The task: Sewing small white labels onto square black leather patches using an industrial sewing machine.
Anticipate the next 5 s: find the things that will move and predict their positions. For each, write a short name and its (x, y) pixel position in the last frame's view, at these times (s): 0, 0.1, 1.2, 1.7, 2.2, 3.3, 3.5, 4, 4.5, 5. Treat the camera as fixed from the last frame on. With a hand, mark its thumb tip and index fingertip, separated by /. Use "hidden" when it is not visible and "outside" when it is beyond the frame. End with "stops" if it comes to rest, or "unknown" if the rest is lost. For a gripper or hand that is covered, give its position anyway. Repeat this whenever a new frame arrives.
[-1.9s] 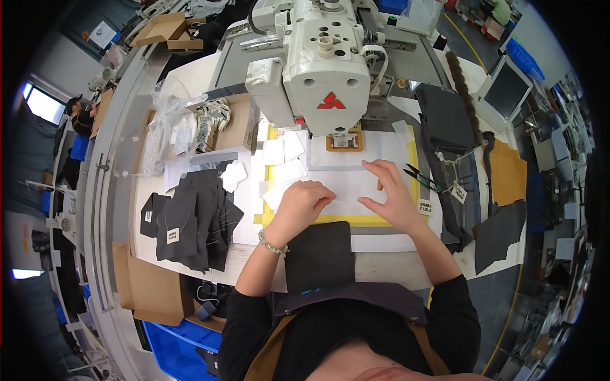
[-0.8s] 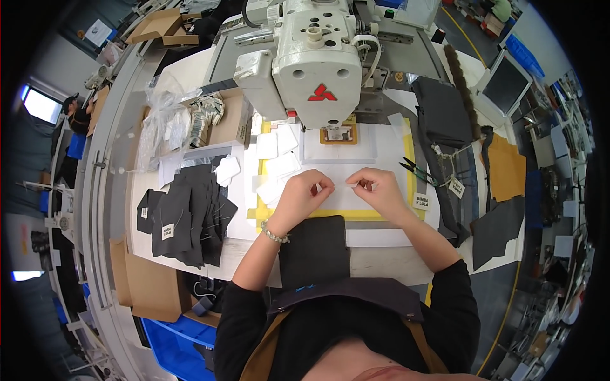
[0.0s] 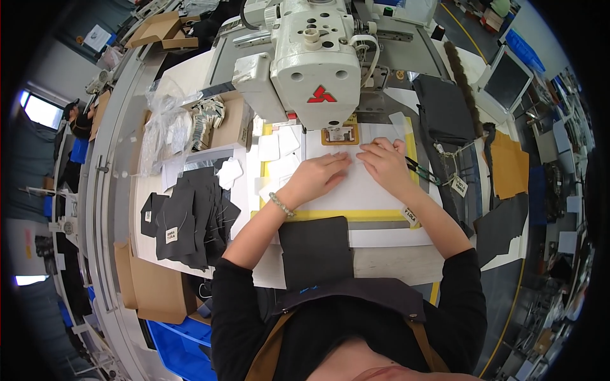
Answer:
small white backing piece: (353, 155) (351, 152) (340, 137) (340, 136) (340, 135) hidden hidden (339, 135) stops
left hand: (341, 176)/(346, 164) (341, 177)/(348, 157) (346, 195)/(335, 154) (354, 191)/(343, 149) (355, 190)/(349, 152) (347, 163)/(348, 139) (342, 162)/(347, 139) (339, 215)/(345, 197) (330, 231)/(335, 219) (331, 232)/(333, 220)
right hand: (367, 163)/(361, 157) (363, 169)/(360, 158) (348, 176)/(348, 149) (351, 174)/(351, 151) (353, 173)/(350, 150) (355, 175)/(352, 156) (374, 162)/(373, 146) (403, 144)/(408, 124) (383, 180)/(380, 159) (362, 221)/(352, 208)

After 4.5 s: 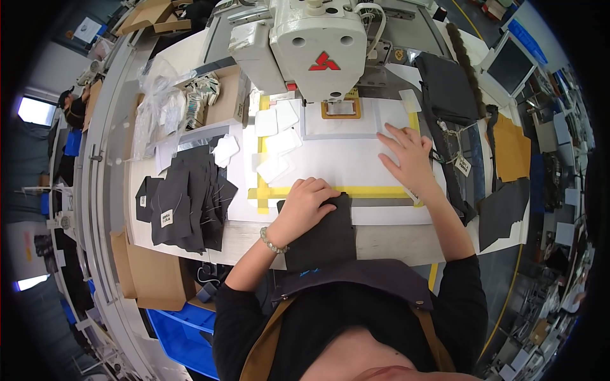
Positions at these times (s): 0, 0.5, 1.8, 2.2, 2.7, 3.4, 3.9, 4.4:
black leather patch: (319, 230) (317, 230) (364, 171) (367, 172) (370, 171) (372, 159) (380, 135) (339, 113)
left hand: (331, 208)/(336, 196) (332, 209)/(334, 197) (363, 189)/(366, 153) (353, 215)/(366, 174) (340, 200)/(347, 192) (334, 180)/(344, 173) (340, 154)/(352, 145) (319, 141)/(323, 127)
right hand: (385, 156)/(382, 135) (364, 198)/(354, 185) (380, 190)/(386, 153) (383, 189)/(391, 149) (384, 192)/(398, 149) (394, 178)/(406, 136) (401, 151)/(409, 111) (372, 143)/(364, 116)

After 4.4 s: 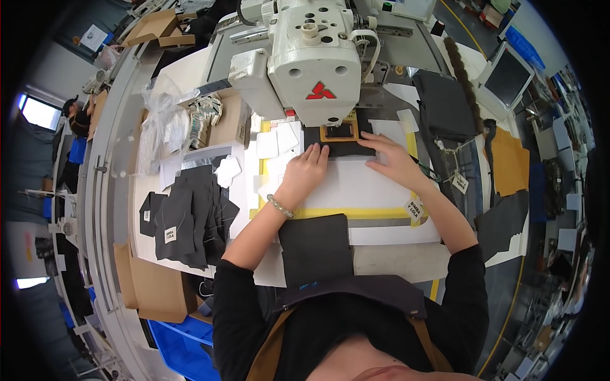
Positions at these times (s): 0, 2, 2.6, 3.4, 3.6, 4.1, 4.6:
left hand: (319, 162)/(323, 148) (316, 167)/(308, 150) (316, 167)/(309, 152) (314, 168)/(314, 154) (313, 167)/(314, 154) (313, 166)/(314, 153) (314, 129)/(306, 125)
right hand: (370, 164)/(363, 137) (376, 159)/(369, 149) (376, 163)/(374, 157) stops

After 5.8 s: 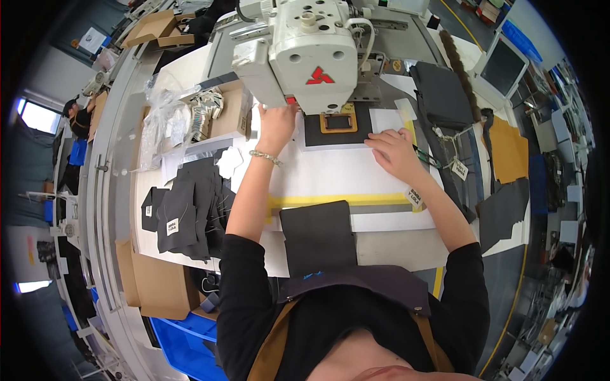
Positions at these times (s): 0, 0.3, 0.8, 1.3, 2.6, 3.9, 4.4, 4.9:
white printed brand label: (414, 197) (414, 197) (413, 198) (374, 218) (347, 183) (334, 124) stops
left hand: (296, 113)/(293, 110) (287, 139)/(283, 122) (332, 177)/(331, 165) (370, 227)/(382, 212) (340, 197)/(342, 190) (336, 151)/(336, 139) (340, 151)/(338, 134) (342, 151)/(338, 127)
right hand: (378, 153)/(371, 144) (410, 170)/(411, 161) (411, 203)/(416, 196) (375, 219)/(377, 214) (355, 189)/(350, 185) (350, 133)/(341, 125) (349, 132)/(341, 123) (353, 142)/(351, 129)

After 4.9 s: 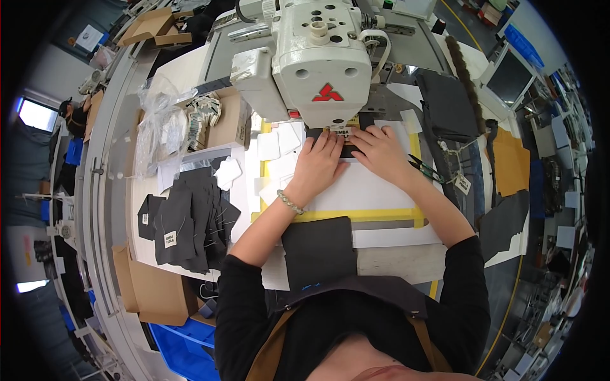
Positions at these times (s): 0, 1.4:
left hand: (343, 163)/(340, 138) (336, 164)/(319, 123)

